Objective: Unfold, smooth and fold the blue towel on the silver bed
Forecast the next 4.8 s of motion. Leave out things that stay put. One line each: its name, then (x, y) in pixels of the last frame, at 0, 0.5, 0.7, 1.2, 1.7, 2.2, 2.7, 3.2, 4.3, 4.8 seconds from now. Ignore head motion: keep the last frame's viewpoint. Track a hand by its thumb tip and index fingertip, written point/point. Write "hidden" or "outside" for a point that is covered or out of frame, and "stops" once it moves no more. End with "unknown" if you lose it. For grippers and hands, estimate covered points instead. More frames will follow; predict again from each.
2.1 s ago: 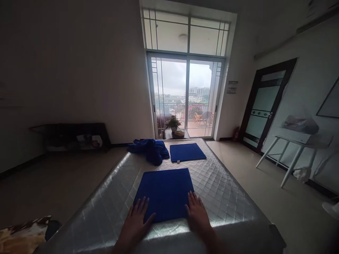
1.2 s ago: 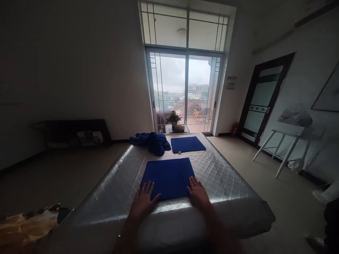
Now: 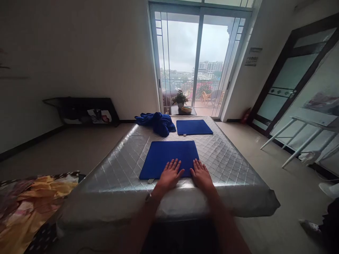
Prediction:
left hand: (183, 171)/(180, 162) (163, 174)/(155, 162) unknown
right hand: (191, 169)/(193, 161) (191, 170)/(193, 161) (191, 169)/(193, 161) (190, 172)/(193, 164) (191, 173)/(193, 164) (191, 172)/(193, 164) (189, 163)/(192, 156) (188, 159)/(191, 153) (189, 159)/(191, 153) (188, 152)/(191, 147)

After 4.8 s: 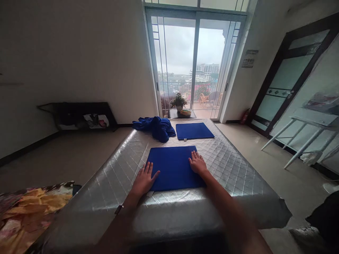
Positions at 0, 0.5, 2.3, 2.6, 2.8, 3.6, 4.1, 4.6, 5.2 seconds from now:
left hand: (159, 171)/(151, 163) (174, 164)/(166, 157) (158, 161)/(151, 156) (158, 162)/(151, 156) (158, 162)/(151, 157) (168, 162)/(162, 156) (184, 155)/(180, 150) (160, 155)/(153, 151) (173, 149)/(165, 146)

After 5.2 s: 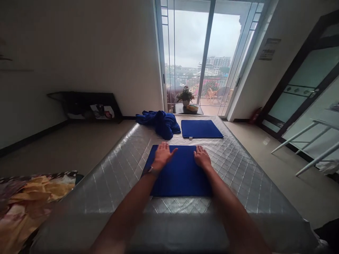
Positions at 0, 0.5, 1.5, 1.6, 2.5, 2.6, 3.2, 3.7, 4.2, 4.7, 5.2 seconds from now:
left hand: (176, 149)/(168, 144) (182, 151)/(178, 146) (184, 153)/(178, 147) (197, 159)/(193, 152) (161, 169)/(154, 160) (162, 168)/(154, 159) (187, 185)/(185, 172) (161, 188)/(156, 172) (159, 183)/(154, 170) (201, 182)/(198, 170) (160, 183)/(154, 169)
right hand: (194, 152)/(197, 146) (194, 152)/(197, 146) (195, 161)/(198, 154) (195, 162)/(197, 154) (195, 177)/(197, 166) (194, 180)/(198, 169) (194, 180)/(198, 169) (194, 180)/(198, 169) (195, 180)/(198, 169) stops

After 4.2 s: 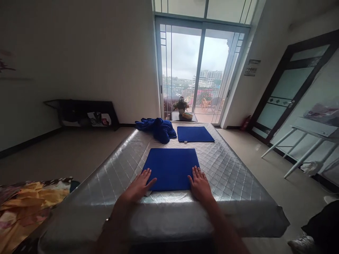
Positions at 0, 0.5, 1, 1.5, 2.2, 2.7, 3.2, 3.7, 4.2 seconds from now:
left hand: (158, 179)/(153, 169) (194, 177)/(192, 168) (159, 180)/(153, 168) (160, 180)/(154, 168) (164, 173)/(158, 165) (185, 166)/(182, 159) (161, 168)/(154, 160) (161, 169)/(154, 160) (158, 168)/(150, 161)
right hand: (189, 176)/(193, 167) (193, 177)/(193, 167) (191, 176)/(194, 167) (191, 176)/(194, 168) (189, 165)/(192, 158) (190, 165)/(192, 158) (190, 165)/(192, 158) (190, 156)/(191, 151) (188, 154)/(191, 149)

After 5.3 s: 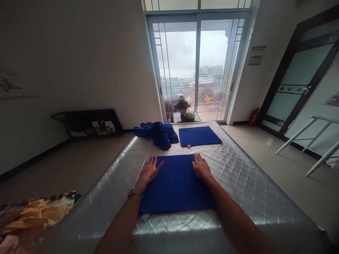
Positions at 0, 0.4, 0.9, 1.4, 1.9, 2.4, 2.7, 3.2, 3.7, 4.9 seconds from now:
left hand: (163, 162)/(156, 157) (164, 163)/(156, 157) (161, 162)/(155, 158) (188, 161)/(184, 156) (168, 163)/(162, 158) (162, 163)/(154, 158) (162, 163)/(154, 158) (172, 161)/(163, 154) (186, 173)/(182, 165) (206, 193)/(205, 181)

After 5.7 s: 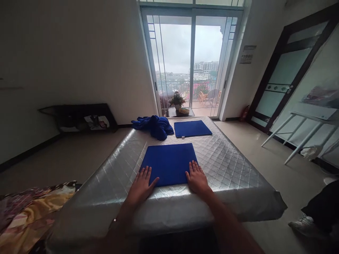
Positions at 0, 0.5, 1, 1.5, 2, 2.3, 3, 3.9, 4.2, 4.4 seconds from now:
left hand: (158, 178)/(150, 168) (160, 179)/(152, 168) (182, 167)/(177, 159) (170, 165)/(166, 159) (155, 168)/(151, 160) (156, 169)/(152, 160) (155, 166)/(150, 159) (158, 151)/(156, 147) stops
right hand: (186, 172)/(190, 163) (187, 160)/(190, 153) (187, 161)/(190, 154) (188, 161)/(190, 154) (188, 161)/(190, 154) (186, 152)/(187, 148) (185, 149)/(187, 144) stops

